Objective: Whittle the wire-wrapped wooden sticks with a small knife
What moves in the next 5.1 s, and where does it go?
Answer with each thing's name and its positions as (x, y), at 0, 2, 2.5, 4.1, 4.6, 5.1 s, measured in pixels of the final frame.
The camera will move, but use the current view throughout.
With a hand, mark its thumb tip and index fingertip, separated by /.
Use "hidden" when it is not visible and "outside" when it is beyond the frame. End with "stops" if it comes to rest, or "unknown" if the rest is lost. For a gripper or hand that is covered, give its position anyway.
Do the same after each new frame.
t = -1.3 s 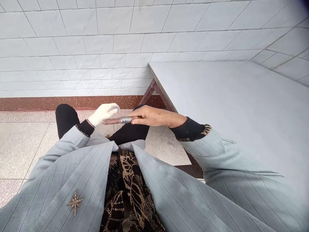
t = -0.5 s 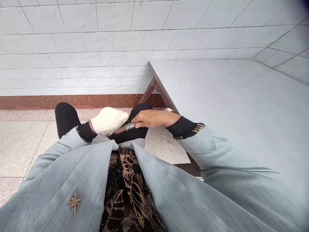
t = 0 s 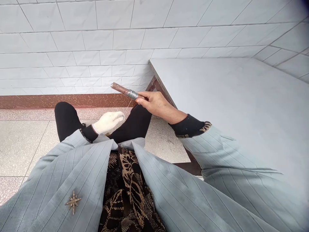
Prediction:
wire-wrapped wooden stick: (135, 96) (128, 107) (132, 102) (129, 120) (138, 97) (132, 119)
right hand: (136, 99)/(135, 102) (128, 112)/(125, 105) (134, 106)/(134, 103) (130, 124)/(130, 123) (139, 101)/(139, 100) (133, 120)/(132, 120)

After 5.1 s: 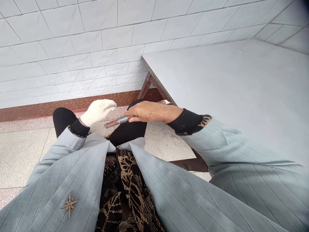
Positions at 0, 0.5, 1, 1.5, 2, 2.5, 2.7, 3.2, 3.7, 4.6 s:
wire-wrapped wooden stick: (127, 119) (128, 94) (129, 111) (127, 97) (129, 109) (130, 94) (130, 88) (130, 109) (124, 106) (124, 102)
left hand: (113, 107)/(115, 108) (120, 116)/(122, 120) (114, 112)/(116, 112) (117, 114)/(119, 118) (112, 110)/(115, 112) (117, 110)/(119, 113) (120, 114)/(122, 118) (115, 115)/(115, 115) (114, 111)/(116, 114) (116, 113)/(118, 118)
right hand: (128, 120)/(128, 120) (128, 98)/(126, 99) (131, 115)/(131, 114) (128, 102)/(126, 104) (132, 111)/(132, 112) unknown

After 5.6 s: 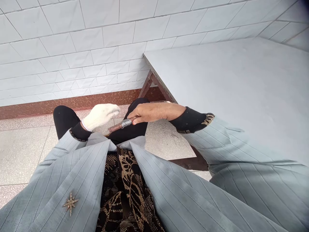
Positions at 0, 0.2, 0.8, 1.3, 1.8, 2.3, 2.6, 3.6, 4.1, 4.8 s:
wire-wrapped wooden stick: (129, 122) (125, 108) (131, 109) (129, 94) (131, 100) (125, 103) (130, 90) (126, 122) (128, 98) (121, 114)
left hand: (116, 111)/(118, 112) (119, 111)/(119, 115) (118, 115)/(119, 116) (119, 114)/(120, 118) (119, 117)/(118, 118) (114, 111)/(116, 114) (120, 119)/(122, 121) (112, 110)/(115, 111) (121, 119)/(122, 123) (114, 114)/(116, 118)
right hand: (133, 123)/(135, 125) (129, 111)/(126, 114) (134, 111)/(134, 111) (129, 99)/(126, 99) (133, 104)/(133, 105) (129, 110)/(124, 111) (132, 95)/(131, 98) (129, 123)/(128, 125) (130, 102)/(128, 102) (126, 117)/(125, 119)

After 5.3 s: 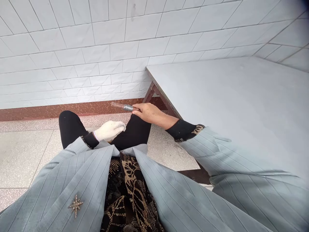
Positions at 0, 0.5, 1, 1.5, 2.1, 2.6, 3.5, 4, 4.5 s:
wire-wrapped wooden stick: (131, 108) (131, 126) (134, 102) (134, 107) (130, 114) (133, 115) (135, 105) (133, 123) (129, 115)
left hand: (123, 127)/(123, 130) (119, 123)/(118, 123) (122, 125)/(123, 129) (120, 126)/(122, 127) (121, 124)/(122, 127) (122, 129)/(119, 131) (123, 130)/(123, 133) (121, 126)/(120, 128) (120, 120)/(121, 124)
right hand: (133, 112)/(132, 112) (135, 127)/(134, 127) (134, 107)/(133, 109) (136, 110)/(136, 112) (129, 118)/(127, 119) (133, 118)/(136, 117) (133, 109)/(136, 111) (135, 125)/(136, 124) (128, 119)/(128, 121)

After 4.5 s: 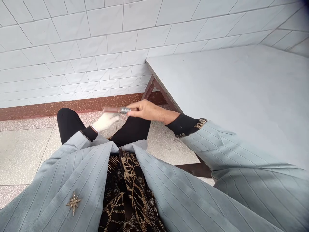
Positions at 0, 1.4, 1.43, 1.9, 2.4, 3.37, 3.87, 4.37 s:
wire-wrapped wooden stick: (128, 111) (129, 100) (129, 100) (130, 106) (128, 126) (132, 106) (134, 105) (132, 112)
left hand: (119, 116)/(120, 120) (120, 119)/(121, 123) (121, 120)/(122, 124) (123, 125)/(121, 127) (118, 118)/(119, 120) (126, 129)/(126, 132) (124, 127)/(122, 129) (114, 111)/(115, 113)
right hand: (127, 115)/(127, 117) (129, 105)/(127, 109) (129, 104)/(127, 108) (132, 109)/(131, 107) (131, 127)/(127, 128) (134, 109)/(134, 106) (136, 108)/(136, 105) unknown

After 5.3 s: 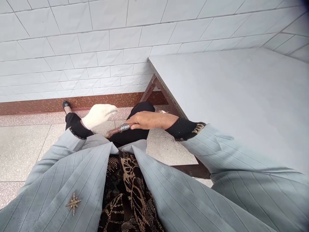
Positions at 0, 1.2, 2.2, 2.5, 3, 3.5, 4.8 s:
wire-wrapped wooden stick: (128, 126) (128, 129) (128, 122) (125, 118) (131, 114) (129, 130) (128, 121)
left hand: (113, 111)/(115, 112) (112, 111)/(115, 111) (114, 112)/(116, 113) (115, 108)/(117, 110) (119, 122)/(117, 124) (115, 116)/(117, 118) (119, 119)/(121, 122)
right hand: (131, 128)/(128, 130) (131, 133)/(129, 135) (130, 124)/(128, 126) (127, 121)/(122, 122) (132, 117)/(129, 117) (132, 132)/(128, 132) (130, 122)/(125, 123)

